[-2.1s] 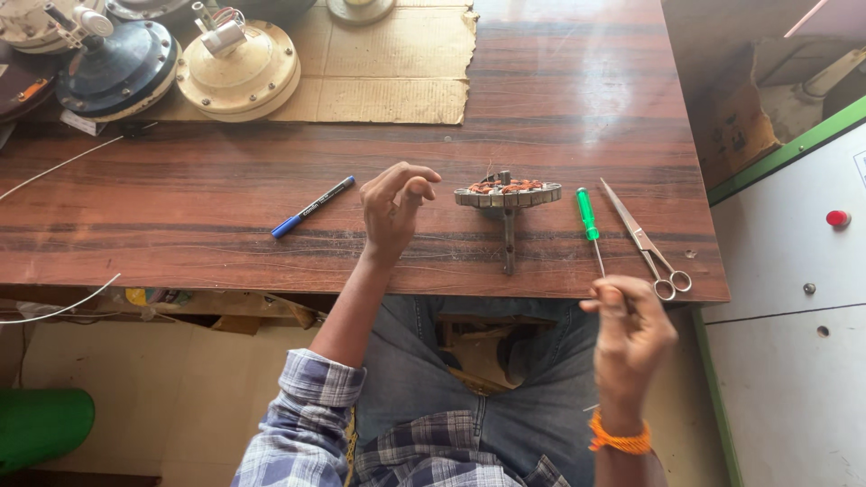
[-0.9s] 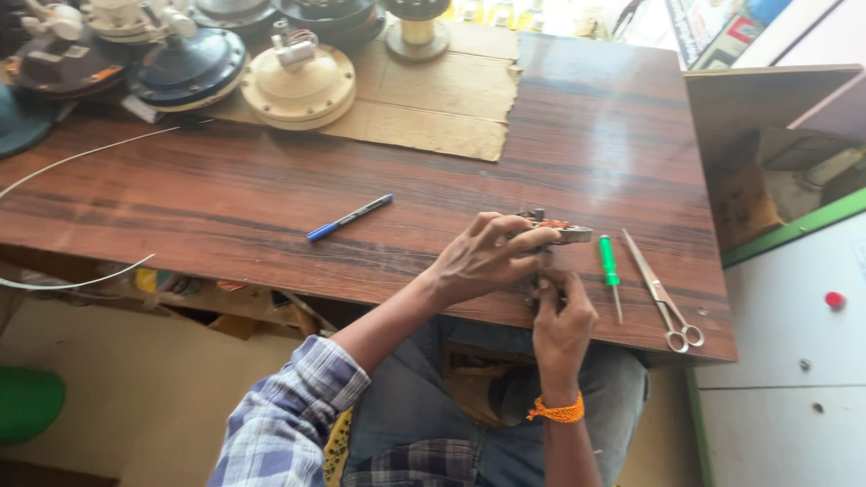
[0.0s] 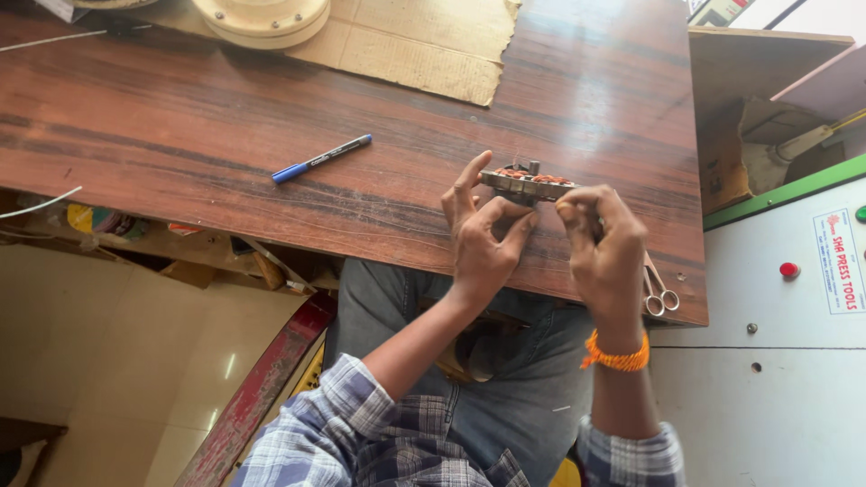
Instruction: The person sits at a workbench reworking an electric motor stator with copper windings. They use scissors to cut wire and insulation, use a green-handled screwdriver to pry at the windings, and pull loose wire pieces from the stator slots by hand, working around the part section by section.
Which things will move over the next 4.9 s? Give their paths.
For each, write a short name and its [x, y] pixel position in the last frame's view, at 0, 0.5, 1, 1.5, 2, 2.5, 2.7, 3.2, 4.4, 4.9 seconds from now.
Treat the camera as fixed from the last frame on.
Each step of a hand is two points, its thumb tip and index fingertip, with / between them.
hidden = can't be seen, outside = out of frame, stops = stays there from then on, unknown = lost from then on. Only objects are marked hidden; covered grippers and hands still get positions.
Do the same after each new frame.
motor stator with copper windings and shaft: [526, 185] [529, 187] [525, 176] [528, 184] [521, 180] [513, 178] [516, 180] [515, 181] [542, 199] [531, 195]
left hand: [536, 221]/[529, 217] [536, 209]/[527, 203] [522, 140]/[518, 106] [508, 155]/[501, 125] [527, 167]/[558, 95] [529, 165]/[540, 164] [529, 165]/[541, 161] [531, 167]/[543, 163] [536, 216]/[552, 183] [526, 206]/[528, 178]
right hand: [561, 202]/[564, 204] [549, 151]/[554, 148] [542, 128]/[562, 123] [525, 128]/[553, 116] [544, 161]/[556, 160] [536, 179]/[545, 173] [542, 181]/[551, 178] [528, 189]/[535, 183] [581, 259]/[586, 253] [563, 197]/[570, 199]

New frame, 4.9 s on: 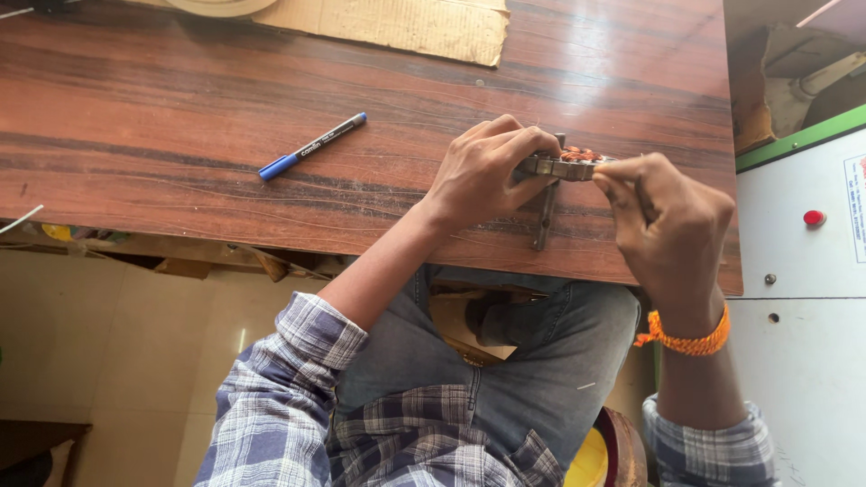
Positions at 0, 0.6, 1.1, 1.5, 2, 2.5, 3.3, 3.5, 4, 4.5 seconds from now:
left hand: [550, 178]/[553, 147] [555, 180]/[554, 150] [555, 178]/[554, 152] [569, 143]/[559, 106] [539, 148]/[554, 142] [540, 150]/[557, 147] [560, 193]/[570, 156] [556, 187]/[571, 153] [552, 187]/[566, 146] [559, 183]/[569, 145]
right hand: [599, 171]/[608, 173] [577, 116]/[589, 121] [589, 118]/[603, 121] [567, 89]/[590, 90] [561, 161]/[572, 155] [542, 205]/[544, 204] [617, 221]/[624, 218] [629, 205]/[633, 202] [582, 163]/[588, 162] [590, 184]/[598, 181]

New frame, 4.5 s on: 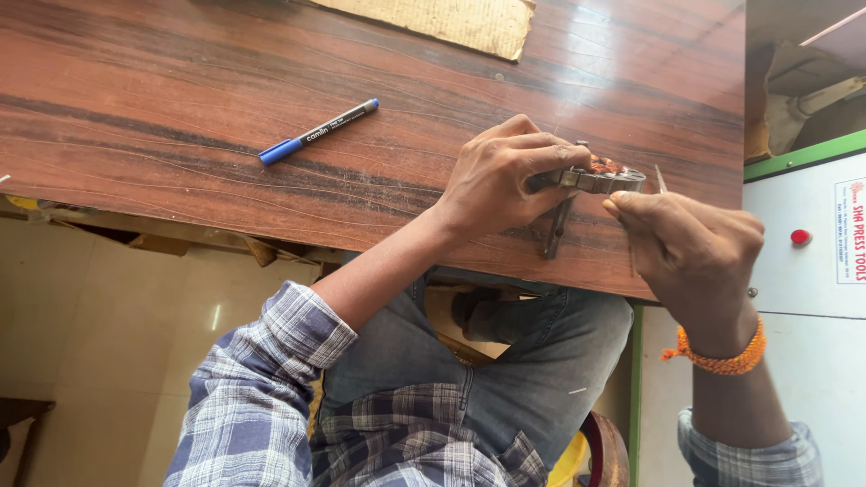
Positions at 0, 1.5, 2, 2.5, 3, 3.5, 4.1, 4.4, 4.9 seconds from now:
left hand: [573, 191]/[589, 153] [551, 154]/[569, 152] [557, 158]/[565, 150] [568, 186]/[588, 151] [568, 188]/[575, 148] [576, 187]/[576, 148] [593, 170]/[579, 127] [584, 145]/[597, 136] [566, 150]/[582, 147]
right hand: [610, 197]/[620, 195] [556, 207]/[558, 202] [554, 238]/[551, 231] [647, 228]/[651, 222] [613, 185]/[623, 185] [602, 120]/[610, 119] [617, 93]/[622, 98] [606, 123]/[616, 120] [560, 195]/[565, 195]

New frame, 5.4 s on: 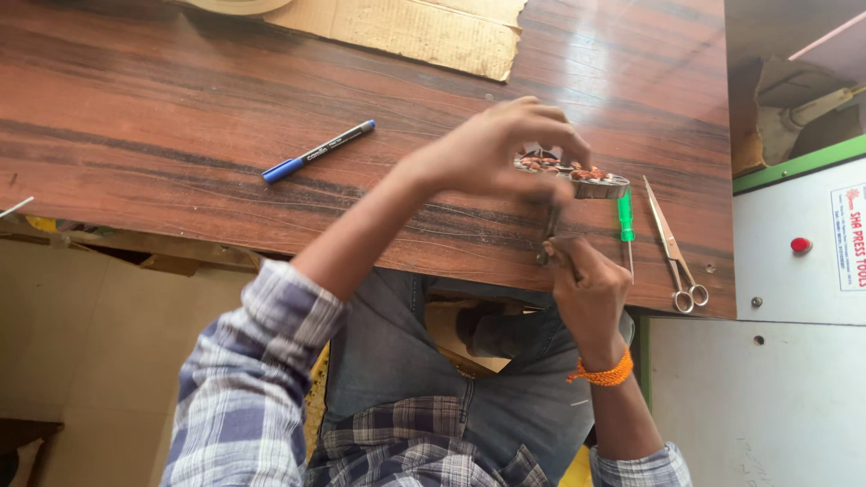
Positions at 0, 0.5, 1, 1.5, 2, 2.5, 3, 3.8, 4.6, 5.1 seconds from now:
motor stator with copper windings and shaft: [568, 177] [573, 187] [570, 190] [569, 187] [570, 185] [575, 189] [576, 196] [561, 194] [583, 192] [575, 199]
left hand: [563, 196]/[581, 162] [562, 204]/[578, 172] [567, 204]/[572, 168] [571, 162]/[587, 149] [553, 168]/[568, 167] [571, 213]/[584, 176] [571, 211]/[584, 172] [566, 175]/[577, 167] [576, 213]/[594, 179] [571, 210]/[585, 176]
right hand: [557, 247]/[555, 241] [621, 221]/[625, 218] [596, 134]/[601, 136] [583, 149]/[595, 146] [555, 217]/[559, 218] [605, 250]/[600, 242] [605, 188]/[608, 182] [576, 187]/[585, 182] [638, 237]/[643, 232] [597, 175]/[614, 184]

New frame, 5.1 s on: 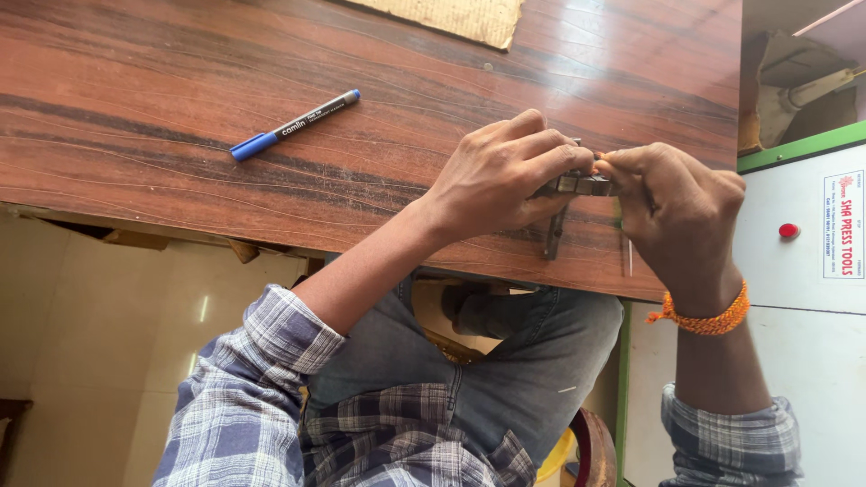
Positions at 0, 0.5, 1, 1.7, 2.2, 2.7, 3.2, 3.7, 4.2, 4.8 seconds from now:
left hand: [569, 194]/[587, 158] [573, 198]/[586, 158] [587, 152]/[597, 142] [573, 191]/[599, 154] [568, 196]/[590, 156] [595, 164]/[596, 132] [564, 158]/[578, 156] [574, 203]/[600, 162] [561, 196]/[588, 155] [571, 207]/[588, 160]
right hand: [600, 158]/[617, 168] [606, 133]/[624, 141] [596, 125]/[616, 129] [575, 232]/[570, 224] [617, 194]/[622, 194] [594, 132]/[614, 133] [565, 203]/[575, 199] [608, 232]/[605, 225] [624, 183]/[640, 190] [623, 203]/[644, 208]

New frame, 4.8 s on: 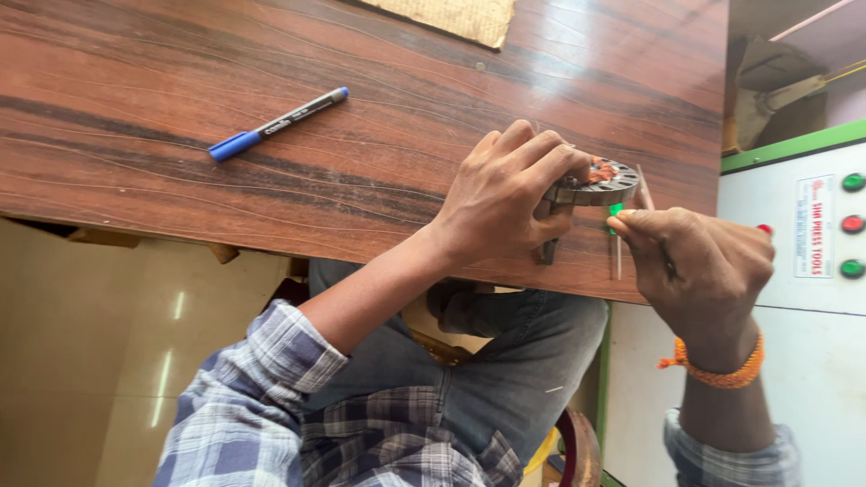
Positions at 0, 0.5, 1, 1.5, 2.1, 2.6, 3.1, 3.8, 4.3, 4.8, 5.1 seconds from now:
motor stator with copper windings and shaft: [579, 184] [572, 181] [572, 186] [572, 180] [578, 184] [556, 178] [575, 181] [572, 183] [574, 185] [570, 180] [574, 175]
left hand: [563, 211]/[581, 165] [581, 200]/[563, 167] [573, 213]/[579, 173] [560, 205]/[572, 161] [588, 162]/[576, 128] [560, 167]/[575, 155] [568, 207]/[598, 169] [555, 200]/[582, 158] [596, 164]/[601, 152] [559, 166]/[579, 160] [572, 200]/[596, 165]
right hand: [616, 210]/[636, 215] [594, 137]/[613, 145] [614, 174]/[630, 174] [615, 168]/[634, 170] [585, 116]/[609, 123] [573, 187]/[586, 184] [569, 233]/[569, 226] [610, 165]/[625, 172] [593, 130]/[614, 132] [557, 217]/[565, 214] [568, 236]/[566, 232]

